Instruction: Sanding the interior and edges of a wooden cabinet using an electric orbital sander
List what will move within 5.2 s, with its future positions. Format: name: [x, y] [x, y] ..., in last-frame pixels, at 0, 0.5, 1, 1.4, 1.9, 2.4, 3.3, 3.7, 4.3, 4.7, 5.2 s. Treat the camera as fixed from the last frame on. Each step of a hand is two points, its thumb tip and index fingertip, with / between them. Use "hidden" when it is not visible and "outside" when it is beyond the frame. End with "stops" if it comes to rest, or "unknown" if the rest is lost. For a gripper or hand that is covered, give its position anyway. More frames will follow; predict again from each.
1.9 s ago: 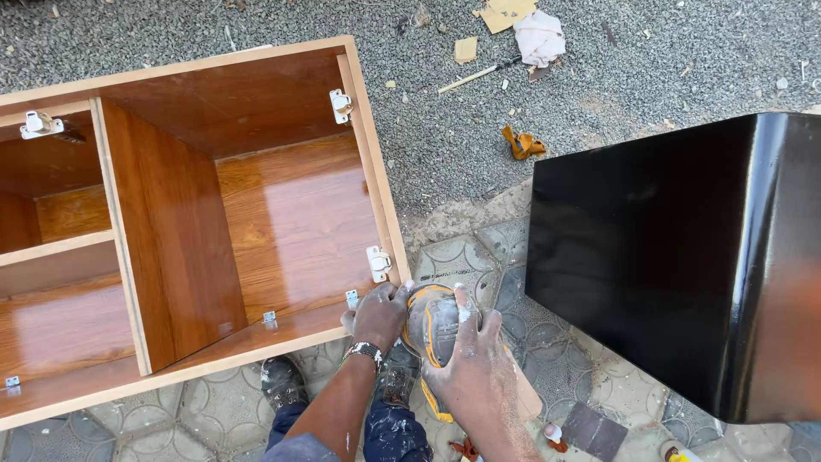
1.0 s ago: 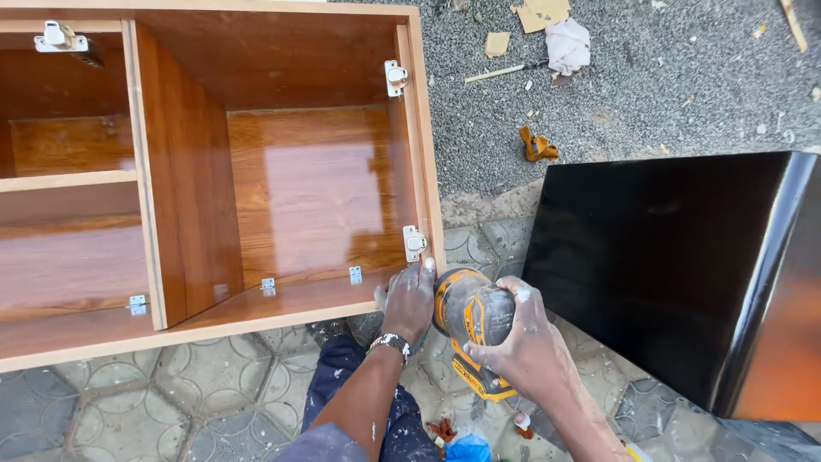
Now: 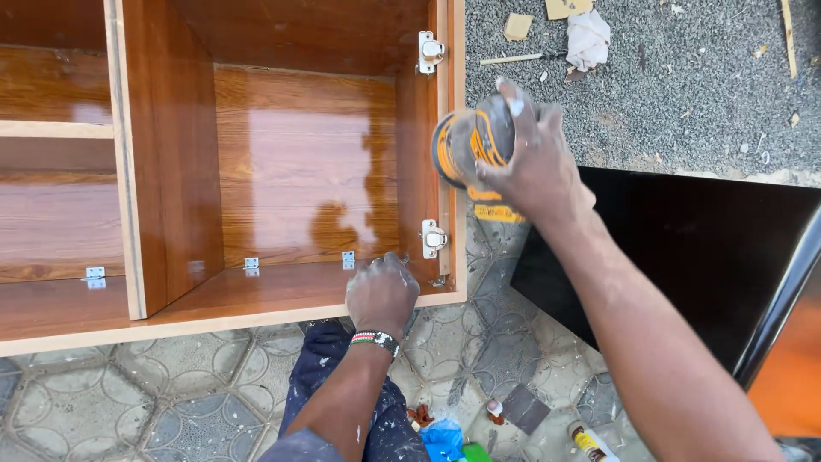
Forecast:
orange and grey orbital sander: [477, 149] [509, 285] [504, 120] [492, 306] [507, 60] [500, 127] outside outside [471, 41] outside [472, 85]
left hand: [396, 266]/[393, 273] [423, 219]/[437, 203] [387, 193]/[421, 206] [395, 137]/[407, 144] [374, 131]/[406, 151] [372, 82]/[404, 127] [420, 65]/[431, 104] [410, 57]/[436, 101] [382, 80]/[430, 112] [385, 79]/[430, 112] [363, 119]/[420, 126]
right hand: [481, 167]/[504, 82] [523, 293]/[551, 238] [512, 135]/[545, 57] [502, 328]/[518, 270] [512, 71]/outside [504, 143]/[533, 75] outside outside [487, 72]/outside [481, 5]/outside [493, 116]/[477, 32]

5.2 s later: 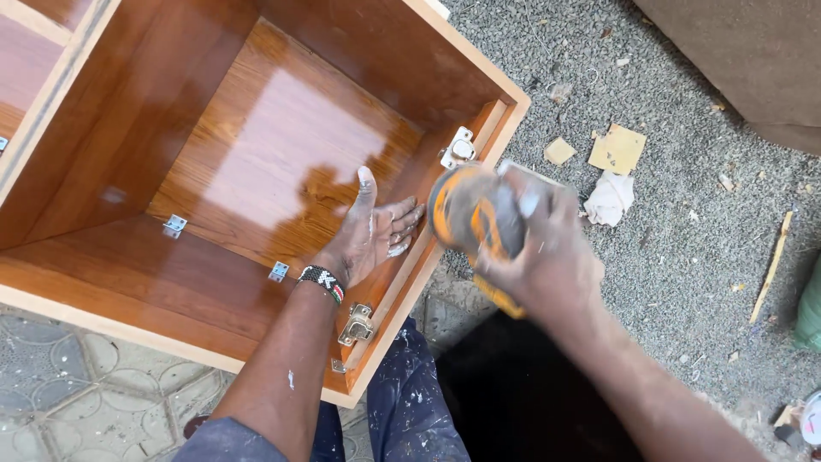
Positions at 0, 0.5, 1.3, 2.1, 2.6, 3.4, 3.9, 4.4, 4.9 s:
orange and grey orbital sander: [477, 216] [519, 169] [473, 217] [433, 329] [411, 348] [497, 213] [382, 409] [439, 301] [432, 325]
left hand: [357, 176]/[417, 202] [368, 182]/[421, 204] [362, 194]/[418, 211] [319, 311]/[336, 281] [314, 321]/[329, 283] [327, 317]/[343, 284] [305, 308]/[340, 284] [318, 309]/[346, 284] [295, 278]/[333, 263]
right hand: [480, 255]/[509, 173] [525, 192]/[573, 104] [469, 255]/[468, 149] [426, 362]/[471, 301] [403, 392]/[445, 322] [479, 223]/[545, 157] [369, 454]/[382, 411] [433, 334]/[467, 279] [432, 364]/[460, 302]

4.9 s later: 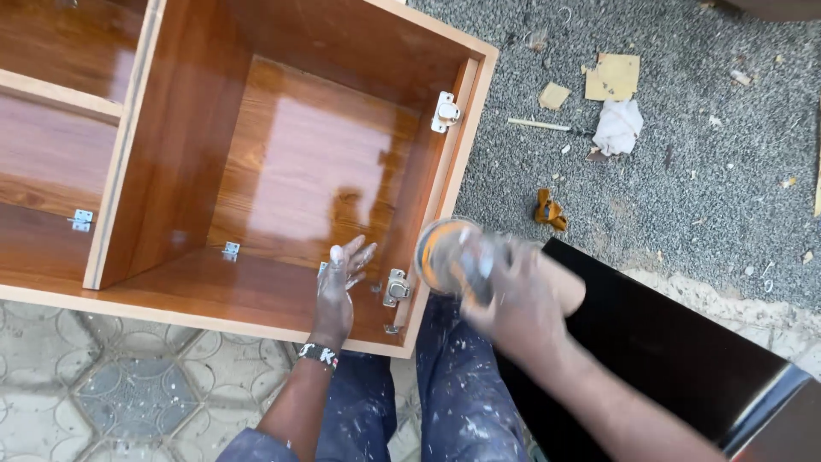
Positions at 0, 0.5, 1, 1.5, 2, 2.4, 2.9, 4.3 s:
orange and grey orbital sander: [459, 262] [516, 19] [434, 226] [393, 379] [261, 295] [379, 287] [187, 344] [394, 347]
left hand: [333, 252]/[364, 238] [409, 194]/[421, 195] [349, 204]/[377, 201] [252, 373]/[265, 343] [185, 374]/[241, 315] [211, 372]/[271, 297] [231, 364]/[271, 301] [401, 439]/[378, 394]
right hand: [469, 297]/[478, 235] [524, 42]/outside [439, 266]/[439, 217] [400, 416]/[392, 359] [238, 300]/[233, 216] [353, 288]/[364, 227] [196, 351]/[122, 283] [452, 352]/[393, 371]

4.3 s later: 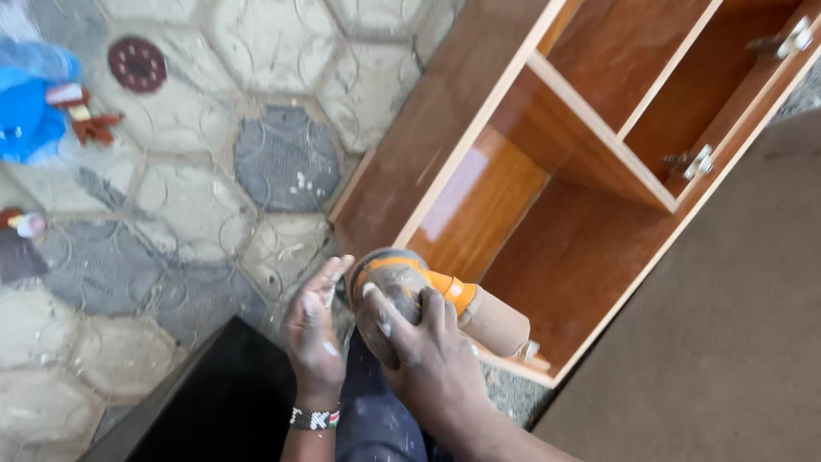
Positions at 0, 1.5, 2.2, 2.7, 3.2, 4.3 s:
orange and grey orbital sander: [395, 295] [631, 305] [638, 330] [572, 403] [647, 322] [653, 319]
left hand: [310, 301]/[335, 264] [624, 289]/[623, 273] [672, 350]/[653, 321] [591, 442]/[579, 406] [612, 323]/[598, 296] [537, 337]/[537, 322]
right hand: [383, 355]/[371, 290] [623, 319]/[617, 265] [621, 363]/[648, 311] [542, 440]/[564, 399] [647, 340]/[695, 304] [637, 351]/[689, 301]

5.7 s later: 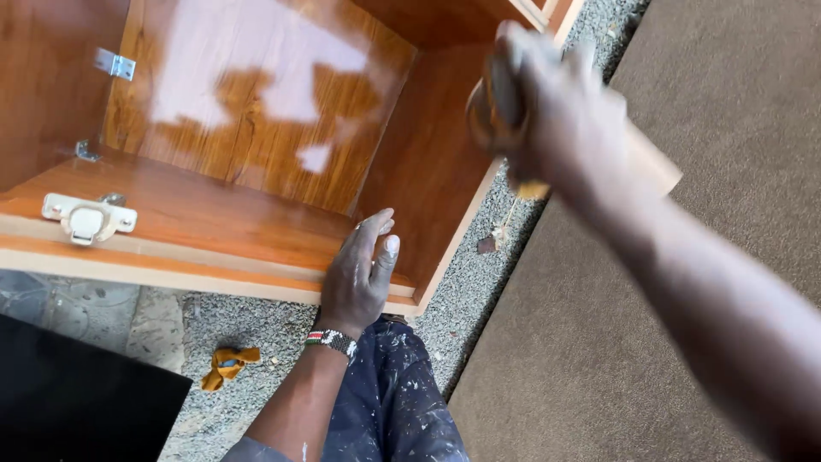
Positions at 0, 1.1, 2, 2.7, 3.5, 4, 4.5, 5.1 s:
orange and grey orbital sander: [503, 113] [532, 139] [591, 85] [456, 210] [610, 56] [612, 40] outside outside
left hand: [391, 242]/[391, 213] [367, 219]/[370, 192] [635, 79]/[612, 66] [513, 157]/[526, 155] outside [476, 35]/[446, 36] [480, 37]/[450, 42] outside/[472, 11]
right hand: [480, 135]/[507, 58] [544, 182]/[541, 84] [572, 154]/[592, 101] [430, 247]/[423, 228] [641, 56]/[645, 50] [647, 29]/[643, 23] outside [638, 11]/outside

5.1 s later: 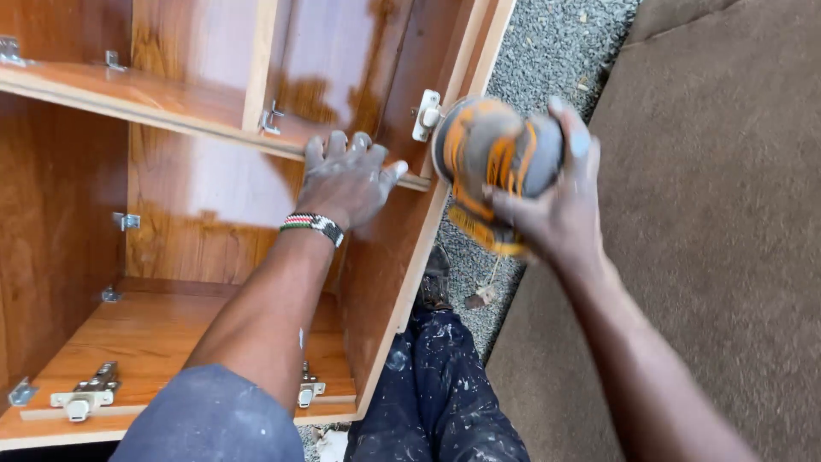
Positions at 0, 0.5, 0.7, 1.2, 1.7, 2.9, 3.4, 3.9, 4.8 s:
orange and grey orbital sander: [495, 162] [439, 306] [439, 332] [480, 200] [442, 287] [429, 229] [382, 347] [453, 168] [469, 200]
left hand: [400, 162]/[380, 158] [367, 134]/[380, 114] [363, 217]/[374, 197] [411, 292]/[416, 283] [371, 289]/[377, 280] [381, 333]/[383, 315] [317, 385]/[337, 354] [414, 212]/[420, 181] [490, 248]/[443, 226]
right hand: [489, 194]/[560, 98] [423, 353]/[461, 289] [425, 369]/[463, 312] [462, 231]/[509, 163] [428, 337]/[450, 271] [442, 278]/[417, 175] [344, 384]/[312, 340] [433, 239]/[397, 164] [483, 258]/[461, 210]

